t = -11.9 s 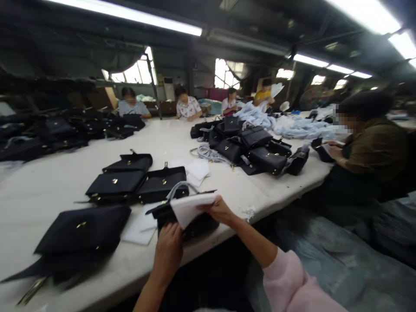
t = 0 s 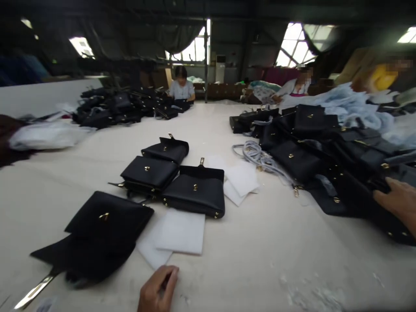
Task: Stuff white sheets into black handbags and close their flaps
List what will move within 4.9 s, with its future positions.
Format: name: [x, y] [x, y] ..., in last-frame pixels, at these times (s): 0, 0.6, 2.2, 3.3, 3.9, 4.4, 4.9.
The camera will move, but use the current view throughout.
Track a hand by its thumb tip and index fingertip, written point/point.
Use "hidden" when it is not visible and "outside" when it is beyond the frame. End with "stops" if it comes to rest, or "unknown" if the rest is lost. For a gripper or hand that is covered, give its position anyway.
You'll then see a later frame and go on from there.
black handbag with gold clasp: [384, 206] outside stops
black handbag with gold clasp: [196, 191] [196, 191] outside [205, 309] outside outside outside
left hand: [176, 276]/[177, 275] [173, 277]/[177, 277] outside/[184, 311] outside outside outside outside
right hand: [369, 180]/[375, 181] [216, 189]/[219, 182] unknown

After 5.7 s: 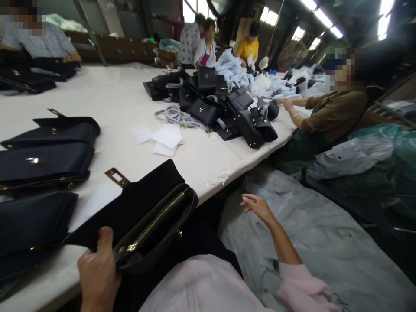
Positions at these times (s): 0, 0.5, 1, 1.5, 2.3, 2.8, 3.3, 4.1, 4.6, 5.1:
black handbag with gold clasp: [146, 224] [165, 214] [167, 206] [155, 218] [155, 203] [135, 258] [143, 231] [152, 201] [152, 202] [160, 202]
white foam sheet: [101, 198] [101, 198] [101, 198] [101, 198] [101, 198] [101, 198] [92, 194] [108, 202] [98, 215] hidden
left hand: [111, 228]/[108, 242] [132, 226]/[130, 248] [129, 212]/[134, 222] [118, 218]/[123, 218] [181, 219]/[173, 200] [133, 301]/[127, 309] unknown
right hand: [241, 194]/[240, 197] [160, 242]/[162, 235] [146, 238]/[146, 238] [193, 196]/[186, 196] [185, 187]/[178, 186] [147, 188]/[147, 182] [129, 194]/[130, 179] [139, 200]/[140, 198] [134, 209]/[133, 211] unknown

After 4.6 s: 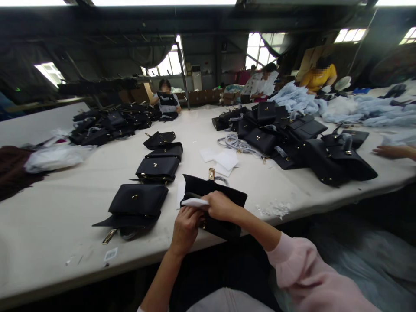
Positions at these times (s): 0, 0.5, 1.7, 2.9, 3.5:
black handbag with gold clasp: [218, 208] [224, 210] [229, 206] [222, 209] [224, 209]
white foam sheet: [194, 202] hidden [241, 205] [236, 215] hidden
left hand: [203, 215]/[205, 214] [206, 215]/[208, 217] [229, 208]/[231, 207] [223, 216]/[225, 223] [224, 214]/[235, 219]

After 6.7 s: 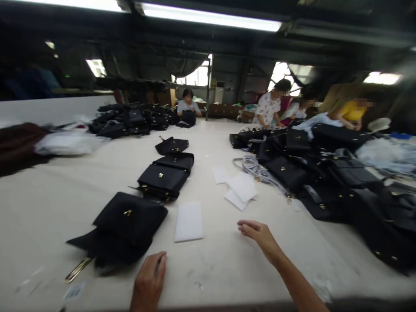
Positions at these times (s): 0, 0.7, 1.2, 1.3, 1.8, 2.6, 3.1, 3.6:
black handbag with gold clasp: [125, 228] [125, 228] [114, 238] [111, 241] outside [254, 269] [240, 250] [241, 252]
left hand: [163, 265]/[166, 259] [99, 262]/[82, 274] unknown
right hand: [244, 225]/[241, 222] [242, 250]/[238, 245] [247, 268]/[243, 261] [249, 273]/[245, 266] outside outside/[233, 304] [237, 301]/[230, 293] [272, 240]/[265, 238]

